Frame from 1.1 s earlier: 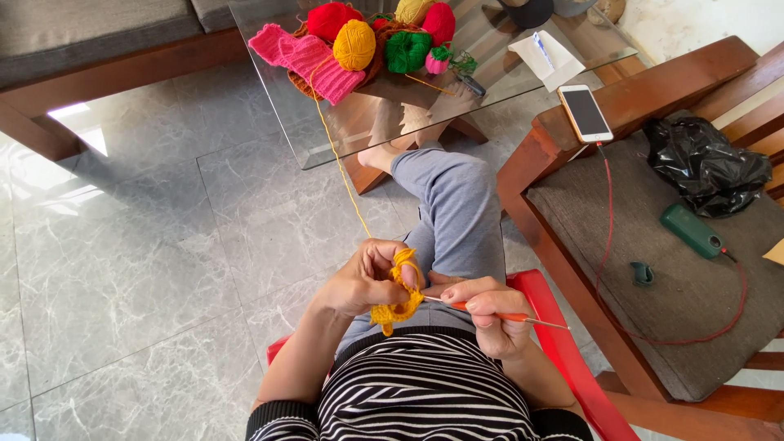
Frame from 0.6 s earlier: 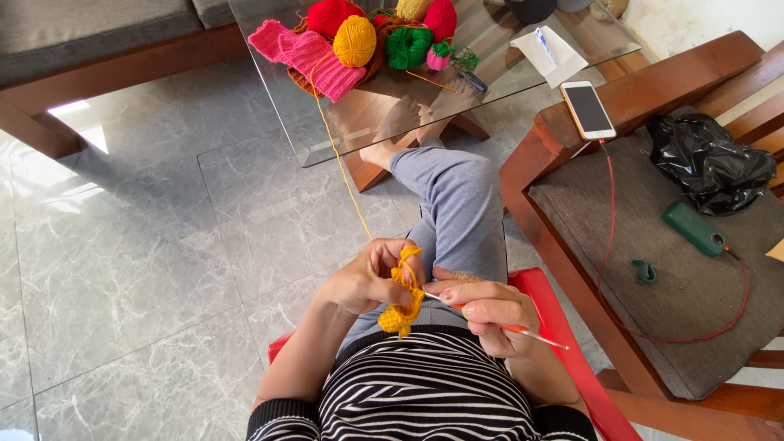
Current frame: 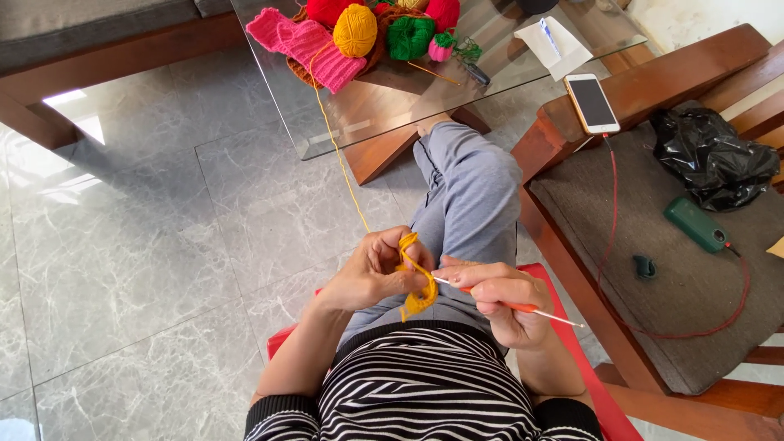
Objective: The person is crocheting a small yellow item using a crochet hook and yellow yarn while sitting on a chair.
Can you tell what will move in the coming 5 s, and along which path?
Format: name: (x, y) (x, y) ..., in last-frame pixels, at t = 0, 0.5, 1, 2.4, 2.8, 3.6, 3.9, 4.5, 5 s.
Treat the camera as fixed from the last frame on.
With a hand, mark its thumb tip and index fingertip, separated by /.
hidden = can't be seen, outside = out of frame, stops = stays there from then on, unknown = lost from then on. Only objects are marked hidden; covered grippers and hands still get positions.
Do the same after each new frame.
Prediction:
orange-handled crochet hook: (507, 303) (502, 306) (494, 261) (456, 283) (484, 261) (497, 242) (501, 248) (469, 277) (498, 267)
small yellow crochet piece: (419, 294) (404, 299) (428, 280) (424, 258) (430, 260) (425, 271) (425, 266) (425, 260) (418, 255)
left hand: (429, 284)/(414, 268) (417, 301)/(408, 271) (444, 278)/(421, 258) (444, 255)/(423, 191) (445, 267)/(429, 196) (429, 268)/(434, 211) (427, 261)/(435, 225) (444, 256)/(433, 207) (422, 250)/(418, 228)
right hand: (488, 309)/(473, 298) (482, 315)/(467, 306) (487, 266)/(476, 265) (440, 273)/(439, 271) (481, 266)/(470, 261) (493, 245)/(481, 245) (483, 250)/(476, 249) (448, 275)/(453, 265) (488, 273)/(483, 259)

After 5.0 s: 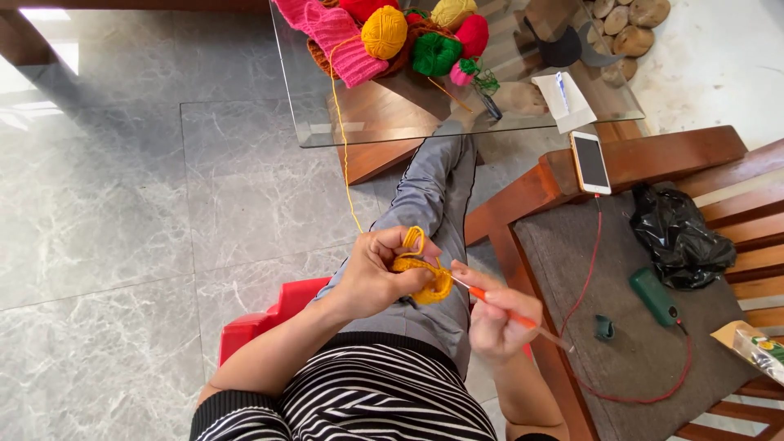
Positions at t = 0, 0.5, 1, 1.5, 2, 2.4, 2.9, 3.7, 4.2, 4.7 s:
orange-handled crochet hook: (507, 311) (496, 280) (508, 275) (498, 289) (473, 302) (513, 312) (499, 303) (481, 310) (503, 329) (488, 340)
small yellow crochet piece: (425, 281) (448, 290) (471, 313) (443, 286) (429, 286) (433, 295) (445, 292) (440, 298) stops
left hand: (430, 276)/(431, 252) (446, 280)/(446, 261) (409, 246)/(418, 268) (459, 286)/(439, 209) (454, 295)/(442, 204) (444, 288)/(451, 238) (455, 295)/(454, 243) (448, 291)/(451, 230) (440, 286)/(450, 251) (441, 282)/(450, 241)
right hand: (497, 316)/(492, 299) (494, 282)/(483, 278) (510, 278)/(498, 278) (493, 288)/(484, 283) (460, 310)/(458, 301) (503, 314)/(493, 300) (485, 302)/(479, 292) (463, 314)/(460, 303) (494, 324)/(483, 317) (476, 342)/(477, 328)

